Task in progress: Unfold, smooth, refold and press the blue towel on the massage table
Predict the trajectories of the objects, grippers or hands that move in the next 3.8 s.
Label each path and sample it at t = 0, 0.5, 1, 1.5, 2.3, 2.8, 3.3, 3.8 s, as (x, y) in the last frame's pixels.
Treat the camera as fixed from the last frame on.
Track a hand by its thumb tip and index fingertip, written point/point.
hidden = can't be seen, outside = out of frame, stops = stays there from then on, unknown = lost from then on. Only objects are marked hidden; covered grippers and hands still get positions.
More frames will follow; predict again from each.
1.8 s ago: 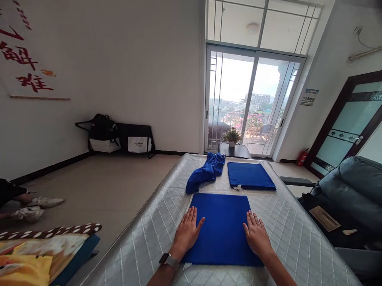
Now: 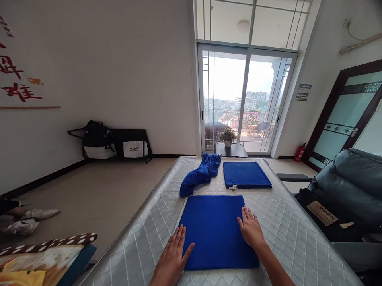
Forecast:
left hand: (190, 248)/(186, 229) (241, 226)/(237, 211) (208, 218)/(203, 206) (195, 216)/(190, 205) (202, 214)/(196, 203) (239, 208)/(235, 199) (202, 204)/(199, 197) (201, 202)/(195, 195)
right hand: (239, 221)/(243, 210) (240, 222)/(241, 211) (240, 220)/(242, 210) (239, 216)/(242, 206) (238, 205)/(239, 197) stops

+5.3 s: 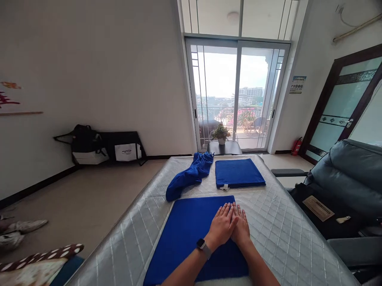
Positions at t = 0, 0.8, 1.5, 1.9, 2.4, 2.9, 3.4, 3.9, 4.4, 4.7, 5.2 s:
left hand: (235, 221)/(234, 207) (185, 218)/(178, 207) (183, 219)/(178, 208) (229, 208)/(227, 199) (197, 208)/(196, 199) (189, 207)/(185, 199) (189, 206)/(185, 198) (189, 206)/(185, 199) (189, 206)/(184, 199) (215, 207)/(210, 198) (210, 218)/(207, 207)
right hand: (230, 220)/(229, 206) (229, 217)/(232, 206) (228, 206)/(231, 197) stops

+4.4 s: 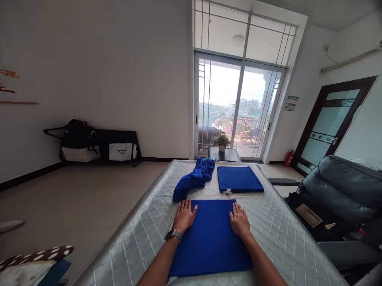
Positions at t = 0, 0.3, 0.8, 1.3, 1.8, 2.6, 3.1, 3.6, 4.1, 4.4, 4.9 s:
left hand: (196, 207)/(190, 200) (221, 209)/(215, 200) (216, 219)/(211, 209) (191, 219)/(187, 210) (185, 219)/(182, 208) (233, 234)/(233, 218) (195, 233)/(193, 217) (187, 234)/(183, 219) (216, 245)/(213, 224) (231, 261)/(230, 235) (187, 268)/(181, 244)

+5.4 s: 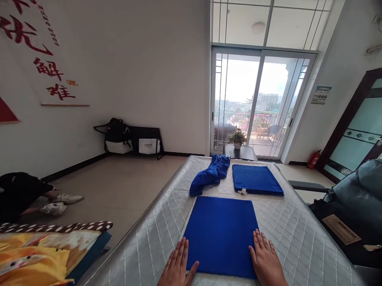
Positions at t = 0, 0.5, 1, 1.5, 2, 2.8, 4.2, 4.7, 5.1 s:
left hand: (195, 265)/(188, 242) (239, 241)/(234, 222) (217, 224)/(212, 210) (202, 221)/(197, 208) (201, 220)/(196, 208) (249, 211)/(245, 200) (211, 205)/(207, 195) (210, 206)/(208, 197) (239, 213)/(236, 202)
right hand: (251, 248)/(253, 233) (246, 229)/(248, 217) (248, 229)/(250, 217) (247, 225)/(250, 214) (245, 210)/(249, 201) (247, 212)/(248, 202) (246, 210)/(249, 201) (246, 217)/(248, 207) (247, 218)/(248, 207)

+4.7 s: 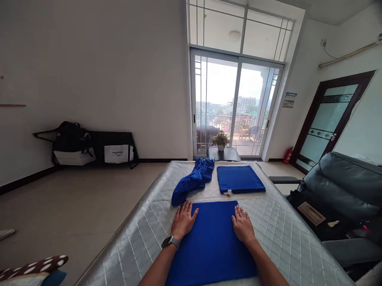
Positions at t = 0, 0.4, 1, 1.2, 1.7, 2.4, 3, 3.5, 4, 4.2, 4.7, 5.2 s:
left hand: (196, 212)/(194, 204) (226, 214)/(222, 204) (197, 222)/(196, 213) (190, 221)/(184, 211) (192, 220)/(185, 209) (239, 214)/(237, 204) (199, 211)/(195, 202) (197, 210)/(190, 202) (196, 210)/(190, 202) (204, 211)/(197, 203) (224, 226)/(220, 213) (191, 230)/(186, 216)
right hand: (233, 218)/(235, 207) (234, 218)/(235, 207) (233, 218)/(235, 207) (233, 218)/(235, 208) (233, 210)/(234, 201) (236, 213)/(233, 203) (233, 210)/(235, 201) (234, 212)/(235, 202) (234, 223)/(236, 212) stops

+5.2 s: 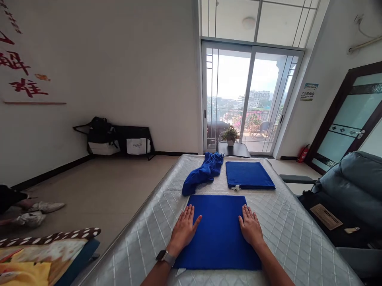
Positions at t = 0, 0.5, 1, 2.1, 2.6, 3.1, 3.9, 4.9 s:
left hand: (199, 219)/(195, 206) (199, 220)/(194, 207) (239, 238)/(238, 219) (194, 251)/(190, 229) (239, 285)/(238, 253) (187, 279)/(179, 253) (245, 244)/(242, 223) (194, 230)/(188, 215)
right hand: (240, 218)/(243, 207) (242, 232)/(245, 220) (243, 238)/(244, 224) (242, 255)/(247, 238) (242, 257)/(247, 241) (244, 258)/(247, 240) (243, 235)/(243, 221) (241, 216)/(243, 206)

